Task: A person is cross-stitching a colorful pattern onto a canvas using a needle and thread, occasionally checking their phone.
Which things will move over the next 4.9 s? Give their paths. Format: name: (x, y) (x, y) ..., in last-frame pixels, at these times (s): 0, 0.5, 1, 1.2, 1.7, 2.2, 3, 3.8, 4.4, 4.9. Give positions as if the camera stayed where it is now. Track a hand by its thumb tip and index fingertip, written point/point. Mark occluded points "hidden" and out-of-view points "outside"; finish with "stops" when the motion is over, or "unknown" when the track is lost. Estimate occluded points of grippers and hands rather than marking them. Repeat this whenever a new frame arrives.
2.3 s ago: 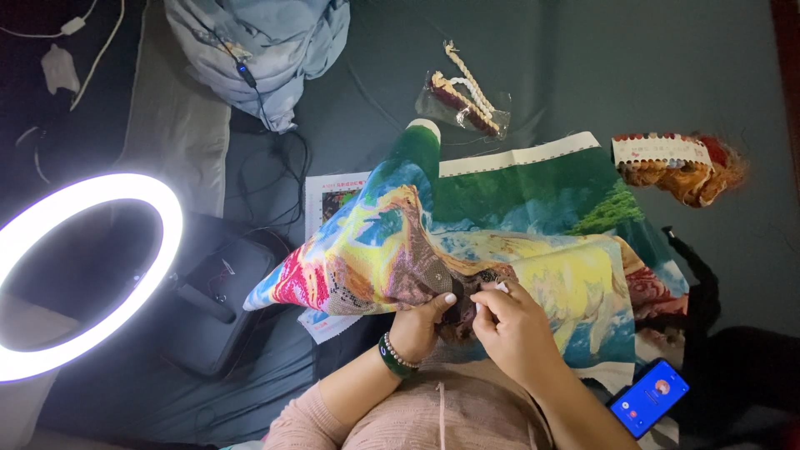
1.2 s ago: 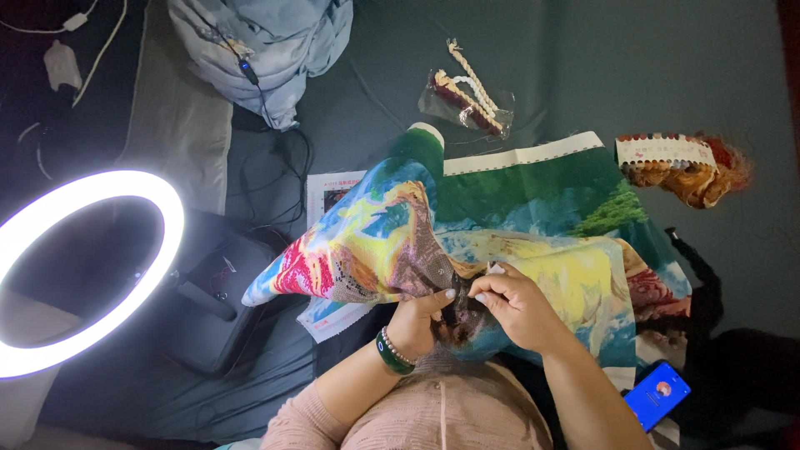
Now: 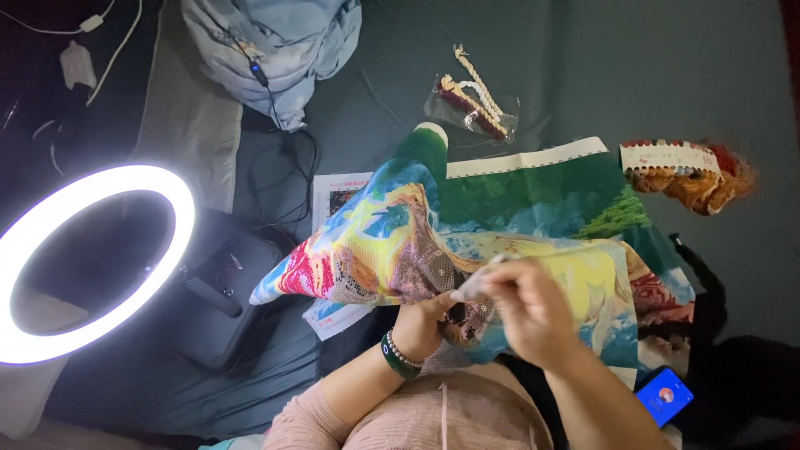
needle with dark thread: (460, 294) (670, 366) (590, 352) (484, 284) (467, 287) (468, 289) (465, 294) (463, 293) (446, 295) (639, 316)
left hand: (442, 320)/(463, 290) (434, 315)/(455, 288) (427, 314)/(451, 287) (434, 315)/(451, 291) (444, 305)/(453, 289) (445, 309)/(455, 293) (446, 304)/(445, 304) (450, 296)/(445, 280) (458, 297)/(461, 275) (449, 306)/(451, 280)
right hand: (489, 284)/(483, 285) (666, 362)/(676, 356) (596, 369)/(564, 350) (503, 302)/(495, 281) (481, 300)/(470, 285) (483, 302)/(472, 289) (479, 294)/(470, 296) (474, 294)/(471, 290) (464, 296)/(457, 293) (621, 316)/(629, 309)

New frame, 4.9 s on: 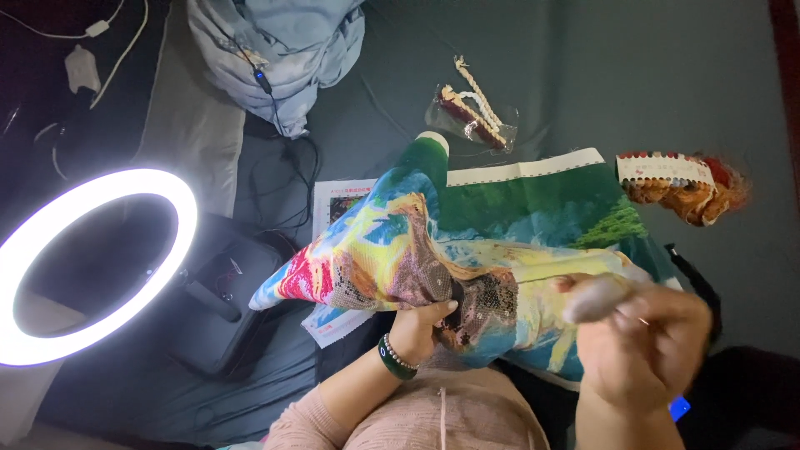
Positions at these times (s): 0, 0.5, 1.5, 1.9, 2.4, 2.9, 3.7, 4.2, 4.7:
needle with dark thread: (638, 319) (649, 390) (470, 298) (470, 298) (465, 296) (463, 297) (517, 286) (668, 363) (548, 326)
left hand: (448, 310)/(451, 284) (438, 317)/(446, 295) (452, 301)/(420, 314) (453, 302)/(447, 291) (436, 308)/(434, 296) (455, 305)/(453, 288) (444, 316)/(453, 296) (440, 314)/(453, 295) (428, 315)/(452, 297)
right hand: (620, 320)/(627, 313) (669, 363)/(666, 354) (479, 308)/(473, 298) (478, 307)/(473, 299) (477, 294)/(469, 299) (471, 297)/(469, 296) (532, 281)/(522, 279) (665, 360)/(678, 349) (569, 332)/(525, 323)

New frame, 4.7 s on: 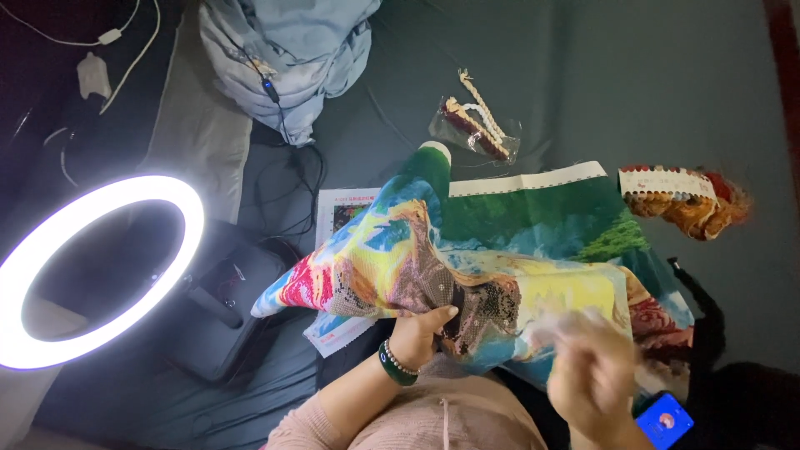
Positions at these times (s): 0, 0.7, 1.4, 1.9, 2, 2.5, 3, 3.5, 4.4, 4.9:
needle with dark thread: (550, 337) (473, 310) (473, 313) (474, 311) (473, 313) (472, 313) (469, 314) (466, 313) (462, 313) (466, 306)
left hand: (430, 325)/(454, 307) (453, 323)/(455, 307) (456, 318)/(451, 299) (446, 332)/(453, 315) (446, 333)/(453, 316) (450, 327)/(453, 308) (448, 321)/(425, 335) (451, 312)/(447, 315) (452, 322)/(439, 323) (438, 329)/(457, 311)
right hand: (571, 344)/(527, 334) (484, 323)/(476, 308) (483, 319)/(478, 310) (481, 322)/(478, 312) (479, 324)/(476, 315) (478, 325)/(476, 317) (478, 316)/(472, 312) (475, 312)/(470, 316) (469, 313)/(483, 321) (488, 301)/(473, 303)

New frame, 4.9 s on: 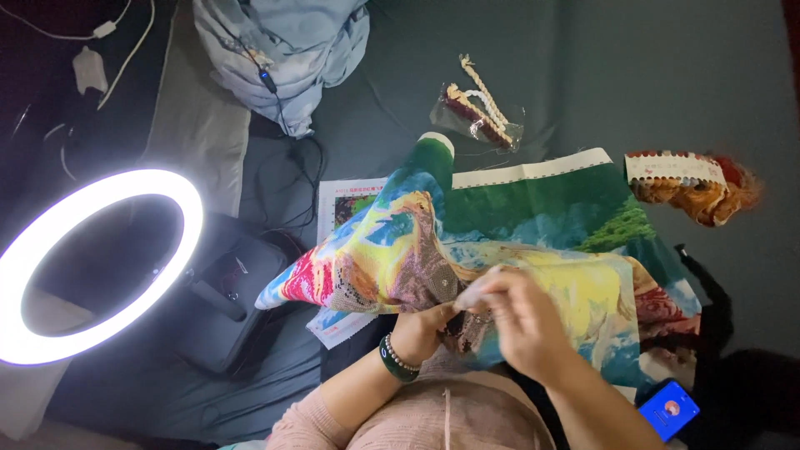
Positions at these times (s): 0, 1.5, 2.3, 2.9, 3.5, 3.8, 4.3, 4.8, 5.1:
needle with dark thread: (468, 300) (470, 299) (473, 300) (473, 303) (469, 304) (468, 302) (452, 296) (708, 389) (656, 404)
left hand: (441, 322)/(459, 304) (452, 313)/(454, 301) (451, 318)/(454, 299) (447, 313)/(436, 317) (458, 304)/(454, 285) (446, 313)/(443, 300) (445, 316)/(459, 301) (434, 319)/(453, 301) (447, 317)/(453, 300)
right hand: (490, 295)/(474, 297) (483, 313)/(474, 299) (484, 312)/(476, 300) (482, 309)/(475, 300) (477, 302)/(472, 303) (476, 302)/(475, 298) (470, 307)/(456, 294) (679, 376)/(617, 348) (647, 413)/(647, 371)

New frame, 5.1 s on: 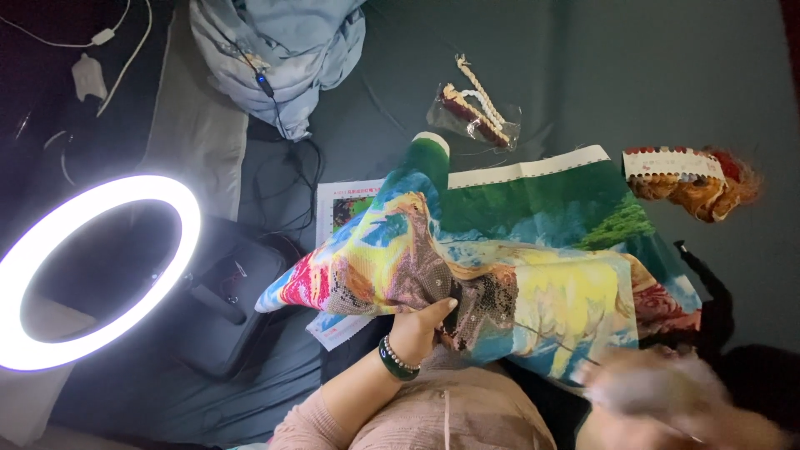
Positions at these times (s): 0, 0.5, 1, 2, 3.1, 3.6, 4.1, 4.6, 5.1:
needle with dark thread: (656, 406) (470, 297) (470, 301) stops
left hand: (447, 318)/(453, 302) (446, 319)/(452, 302) (447, 323)/(452, 305) (444, 324)/(454, 308) (438, 322)/(453, 308) (442, 323)/(453, 306) (440, 327)/(452, 308) (442, 318)/(449, 310) (453, 305)/(440, 313)
right hand: (647, 415)/(647, 373) (483, 313)/(475, 296) (481, 314)/(473, 300) (479, 315)/(475, 305) (481, 311)/(474, 308) (478, 312)/(474, 309) (480, 311)/(475, 307) (481, 307)/(476, 301) (480, 308)/(475, 310)

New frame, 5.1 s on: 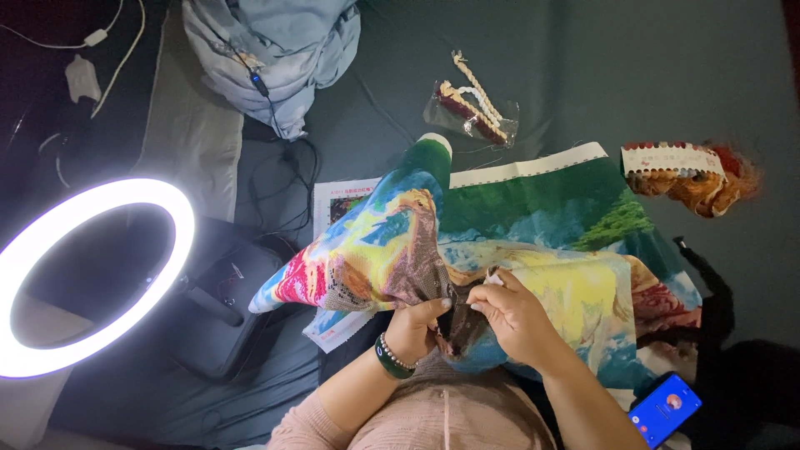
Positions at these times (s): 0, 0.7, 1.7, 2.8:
needle with dark thread: (465, 302) (463, 304) (484, 290) (488, 299)
left hand: (450, 301)/(437, 309) (452, 305)/(455, 307) (454, 314)/(466, 298) (454, 302)/(442, 303)
right hand: (477, 303)/(471, 306) (472, 311)/(474, 295) (501, 294)/(487, 294) (494, 308)/(492, 292)

